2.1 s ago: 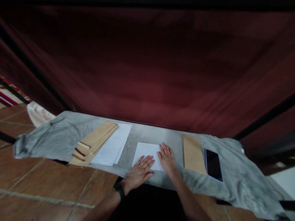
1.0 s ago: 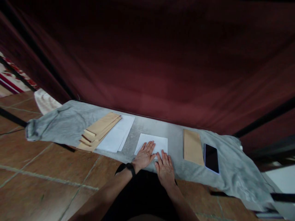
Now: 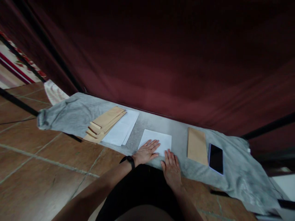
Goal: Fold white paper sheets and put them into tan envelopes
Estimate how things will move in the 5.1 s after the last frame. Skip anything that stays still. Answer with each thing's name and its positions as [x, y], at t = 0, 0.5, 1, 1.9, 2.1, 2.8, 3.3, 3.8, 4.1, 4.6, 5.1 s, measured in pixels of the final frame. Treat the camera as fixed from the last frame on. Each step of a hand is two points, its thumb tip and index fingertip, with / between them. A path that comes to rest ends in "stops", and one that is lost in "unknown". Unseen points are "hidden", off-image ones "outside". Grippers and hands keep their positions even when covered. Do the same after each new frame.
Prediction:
left hand: [158, 156]/[161, 145] [154, 148]/[155, 138] [162, 156]/[164, 146] [158, 139]/[159, 133] [159, 136]/[160, 132] [156, 137]/[158, 134] [154, 137]/[152, 136] unknown
right hand: [162, 163]/[165, 152] [163, 163]/[166, 153] [162, 163]/[165, 153] [163, 162]/[166, 152] [163, 162]/[166, 152] [168, 158]/[166, 151] [170, 158]/[167, 149] [169, 159]/[162, 149] [167, 150]/[164, 149] [167, 146]/[167, 143] [166, 146]/[168, 140]

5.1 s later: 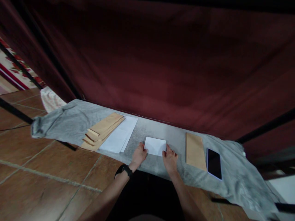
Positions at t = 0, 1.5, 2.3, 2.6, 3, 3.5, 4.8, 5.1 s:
left hand: [144, 150]/[145, 147] [161, 152]/[163, 146] [159, 152]/[160, 144] [156, 153]/[158, 145] [157, 154]/[158, 145] [157, 153]/[158, 145] [146, 151]/[151, 149] [150, 143]/[149, 144]
right hand: [165, 152]/[167, 146] [161, 161]/[162, 152] [163, 160]/[162, 152] [159, 151]/[159, 144] [161, 150]/[163, 142] [164, 150]/[167, 143] [161, 159]/[162, 150] [169, 150]/[166, 149]

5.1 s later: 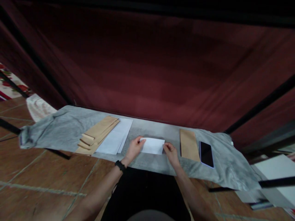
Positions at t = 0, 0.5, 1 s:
left hand: [145, 141]/[144, 143] [146, 141]/[144, 140] [144, 149]/[146, 141]

